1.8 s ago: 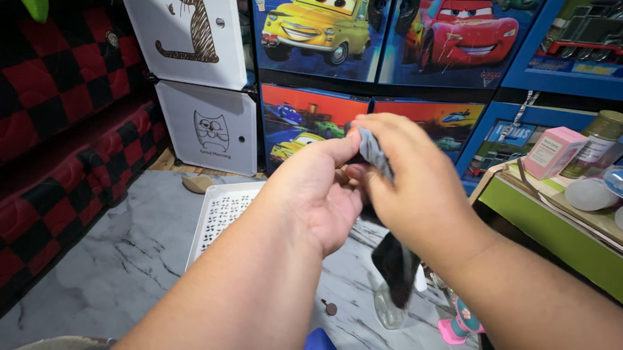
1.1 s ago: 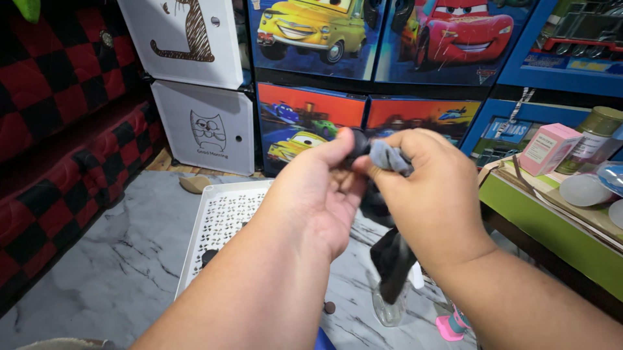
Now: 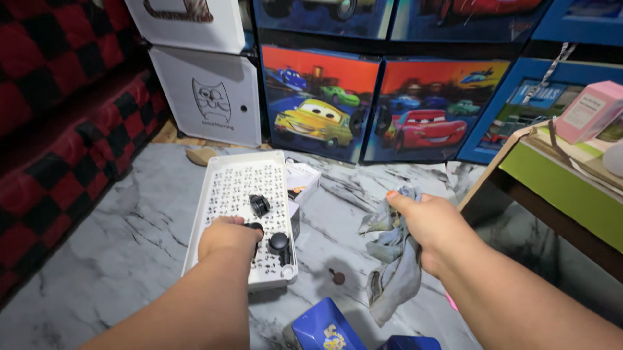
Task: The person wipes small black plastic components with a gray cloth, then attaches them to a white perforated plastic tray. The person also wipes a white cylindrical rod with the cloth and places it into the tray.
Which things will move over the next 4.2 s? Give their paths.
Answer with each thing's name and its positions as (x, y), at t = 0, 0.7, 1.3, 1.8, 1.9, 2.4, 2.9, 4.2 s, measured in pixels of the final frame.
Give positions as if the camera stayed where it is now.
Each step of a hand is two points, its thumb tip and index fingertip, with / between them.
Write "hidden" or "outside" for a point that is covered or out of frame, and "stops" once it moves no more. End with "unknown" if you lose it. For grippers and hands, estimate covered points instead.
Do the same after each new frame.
gray cloth: (394, 255) (417, 268) (401, 228) (398, 220) (395, 228) (425, 208) (441, 205) (443, 192)
black caster wheel: (279, 244) (314, 225) (355, 201) (374, 147) (381, 128) (400, 91) hidden (416, 121)
left hand: (261, 236)/(241, 224) (287, 240)/(276, 232) (365, 192)/(347, 175) (403, 147)/(390, 144) (395, 143)/(364, 126) (417, 97)/(374, 75) (419, 88)/(400, 77) (410, 88)/(416, 97)
right hand: (391, 194)/(384, 202) (426, 218)/(424, 224) (421, 164)/(404, 172) (397, 121)/(390, 138) (397, 115)/(386, 146) (424, 73)/(397, 101) (434, 90)/(414, 105) (433, 101)/(444, 99)

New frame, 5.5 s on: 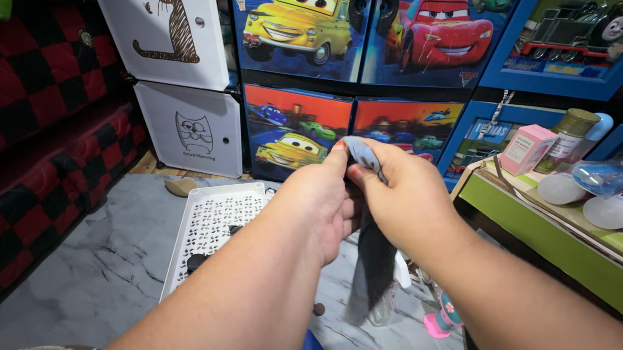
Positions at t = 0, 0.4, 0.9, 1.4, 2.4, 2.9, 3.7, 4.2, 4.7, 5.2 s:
gray cloth: (373, 238) (372, 242) (370, 236) (366, 230) (367, 246) (358, 239) (366, 247) (353, 249) (357, 282) (338, 279)
black caster wheel: hidden hidden hidden hidden (320, 139) (320, 142) (321, 143) (315, 168) (245, 246) (245, 286)
left hand: (342, 145)/(369, 166) (346, 144)/(377, 165) (337, 146)/(372, 158) (343, 138)/(366, 143) (331, 139)/(341, 137) (330, 138)/(337, 124) (335, 143)/(342, 130) (321, 166)/(325, 154) (247, 243)/(241, 237) (248, 267)/(229, 258)
right hand: (353, 169)/(348, 144) (353, 165)/(350, 130) (352, 170)/(345, 142) (356, 140)/(351, 119) (338, 166)/(336, 134) (340, 174)/(333, 136) (335, 177)/(328, 134) (341, 168)/(330, 181) (355, 214)/(360, 233) (343, 217)/(340, 216)

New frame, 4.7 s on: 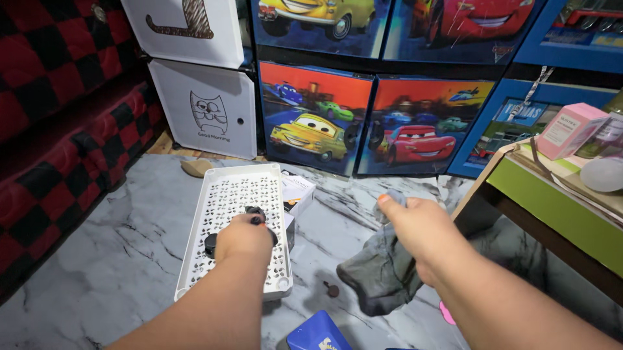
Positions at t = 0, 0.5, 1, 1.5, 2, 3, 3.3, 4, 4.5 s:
gray cloth: (382, 269) (362, 265) (387, 218) (412, 236) (399, 241) stops
white perforated plastic tray: (238, 219) (238, 219) (238, 219) (238, 219) (238, 219) (236, 228) (230, 217) (208, 212) (179, 217)
black caster wheel: (243, 245) (243, 245) (243, 245) (243, 245) (243, 245) (243, 245) (243, 245) (218, 266) (198, 281)
black caster wheel: (263, 228) (264, 269) (262, 264) (262, 264) (262, 264) (262, 264) hidden hidden hidden
black caster wheel: (211, 245) (211, 245) (211, 245) (211, 245) (211, 245) (211, 245) (211, 245) (211, 252) (188, 252)
black caster wheel: (254, 211) (254, 211) (254, 211) (254, 211) (254, 211) (254, 211) (254, 211) (234, 223) (205, 220)
left hand: (264, 225)/(258, 218) (266, 249)/(246, 239) (373, 243)/(356, 216) (375, 272)/(389, 251) (302, 229)/(305, 217) (190, 258)/(190, 265) (180, 246)/(188, 260) (160, 253)/(170, 265) (138, 260)/(146, 272)
right hand: (380, 198)/(384, 218) (366, 200)/(363, 199) (402, 214)/(418, 198) (438, 237)/(440, 227) (414, 227)/(427, 210) (269, 250)/(259, 231) (261, 216)/(268, 211) (196, 272)/(224, 234) (192, 274)/(194, 238)

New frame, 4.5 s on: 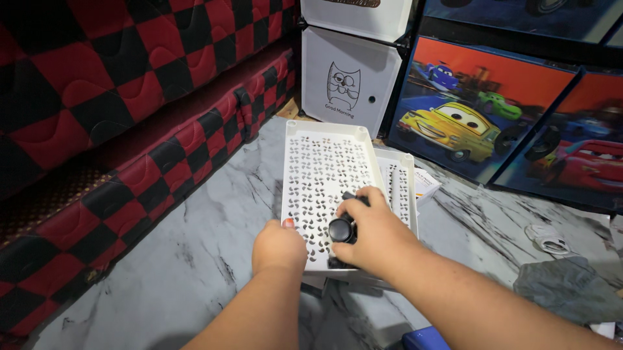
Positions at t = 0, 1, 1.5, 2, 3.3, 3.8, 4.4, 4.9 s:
white perforated plastic tray: (329, 190) (290, 191) (285, 163) (434, 91) (611, 66) (615, 64) (599, 62) (613, 43)
black caster wheel: (341, 261) (391, 219) (369, 248) hidden hidden hidden hidden hidden
black caster wheel: (342, 229) (356, 229) (362, 228) (413, 240) hidden hidden hidden hidden
black caster wheel: (356, 201) (405, 194) (449, 189) (520, 181) outside outside outside outside
left hand: (285, 219)/(286, 232) (251, 224)/(256, 235) (251, 205)/(258, 218) (380, 138)/(345, 145) outside/(621, 116) outside/(595, 124) outside/(587, 107) outside/(592, 123)
right hand: (337, 251)/(340, 215) (380, 200)/(394, 188) (381, 226)/(386, 214) (512, 129)/(500, 133) outside outside outside outside

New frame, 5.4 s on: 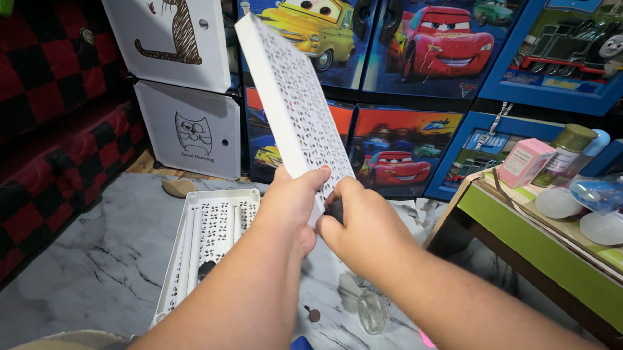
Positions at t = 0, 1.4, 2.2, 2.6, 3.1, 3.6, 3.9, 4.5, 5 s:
white perforated plastic tray: (297, 112) (300, 134) (293, 115) (283, 119) (271, 119) (219, 114) (93, 142) (100, 166) (146, 148)
black caster wheel: hidden hidden hidden hidden hidden hidden (236, 262) (243, 257) (274, 225)
black caster wheel: (334, 208) (327, 224) (319, 220) (314, 228) (306, 217) (224, 212) (184, 210) (171, 214) (187, 191)
left hand: (326, 169)/(316, 153) (317, 171)/(313, 162) (312, 167)/(302, 159) (302, 166)/(293, 153) (297, 169)/(286, 161) (248, 171)/(240, 168) (146, 177)/(137, 170) (131, 189)/(120, 187) (152, 161)/(156, 163)
right hand: (327, 222)/(337, 203) (321, 246)/(318, 207) (311, 222)/(313, 234) (293, 252)/(295, 209) (294, 232)/(308, 223) (248, 215)/(262, 221) (253, 225)/(259, 227) (255, 286)/(246, 276) (267, 222)/(283, 216)

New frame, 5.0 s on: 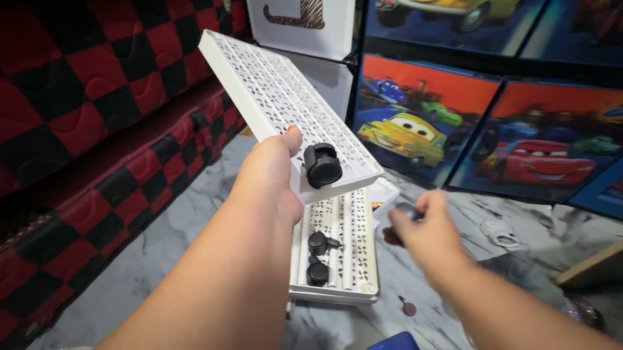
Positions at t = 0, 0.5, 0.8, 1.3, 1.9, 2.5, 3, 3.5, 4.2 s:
white perforated plastic tray: (290, 115) (450, 126) (516, 99) (526, 89) (503, 77) (486, 89) (490, 84) (525, 101) (508, 103)
black caster wheel: (404, 216) (561, 251) (615, 246) outside outside (569, 211) (554, 194) (547, 228) (548, 217)
black caster wheel: (322, 165) (366, 151) (404, 80) (388, 71) (386, 55) (390, 56) (405, 52) (448, 34) (470, 36)
left hand: (297, 129)/(294, 131) (383, 102)/(422, 116) (469, 181)/(510, 148) (520, 148)/(492, 121) (513, 143)/(477, 118) (503, 156)/(460, 129) (505, 163)/(457, 141) (519, 163)/(482, 132) (521, 172)/(480, 144)
right hand: (391, 209)/(410, 206) (537, 181)/(509, 192) (598, 177)/(566, 184) outside/(618, 163) (607, 191)/(615, 147) (531, 219)/(544, 192) (511, 198)/(524, 198) (541, 262)/(514, 199) (509, 232)/(537, 194)

